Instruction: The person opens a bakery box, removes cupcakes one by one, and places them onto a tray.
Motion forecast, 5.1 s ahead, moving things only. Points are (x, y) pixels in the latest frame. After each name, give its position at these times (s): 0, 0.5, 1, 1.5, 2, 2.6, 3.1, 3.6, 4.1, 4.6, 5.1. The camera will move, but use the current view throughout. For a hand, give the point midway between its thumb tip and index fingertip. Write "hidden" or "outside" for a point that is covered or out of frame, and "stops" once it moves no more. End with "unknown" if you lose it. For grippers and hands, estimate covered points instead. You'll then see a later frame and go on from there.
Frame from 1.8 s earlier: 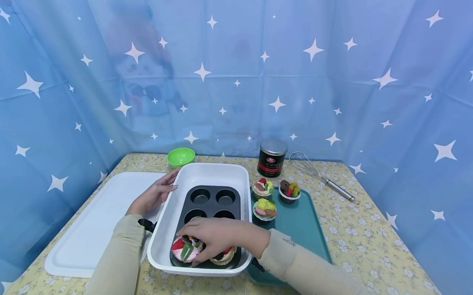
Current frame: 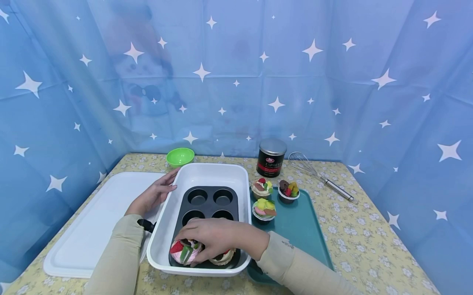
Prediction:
pink frosted cupcake with fruit: (186, 251) (185, 245) (186, 243) (187, 243) (196, 233) (230, 207) (275, 195) (289, 206) (289, 214) stops
right hand: (188, 253) (187, 247) (188, 245) (189, 244) (198, 236) (234, 209) (278, 195) (293, 204) (292, 210) stops

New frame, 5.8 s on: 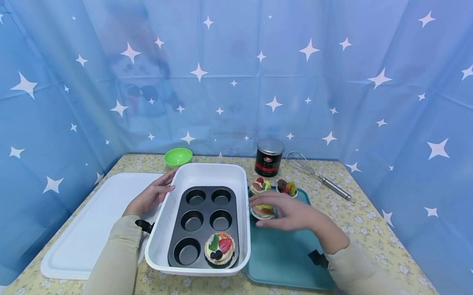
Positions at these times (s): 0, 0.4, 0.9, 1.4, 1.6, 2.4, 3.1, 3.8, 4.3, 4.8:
right hand: (260, 215) (233, 243) (223, 248) stops

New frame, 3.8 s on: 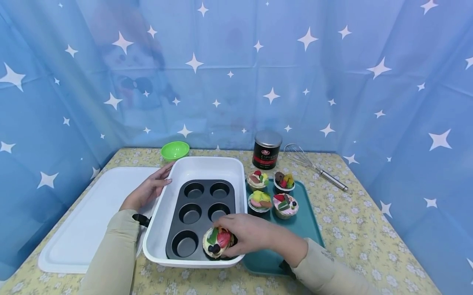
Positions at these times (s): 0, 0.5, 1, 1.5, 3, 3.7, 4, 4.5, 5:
cream cupcake with strawberry and blueberries: (217, 243) (217, 243) (217, 242) (217, 240) (250, 212) (265, 219) (264, 224) (263, 229) hidden
right hand: (222, 242) (222, 242) (221, 242) (220, 239) (254, 211) (269, 217) (268, 222) (267, 227) unknown

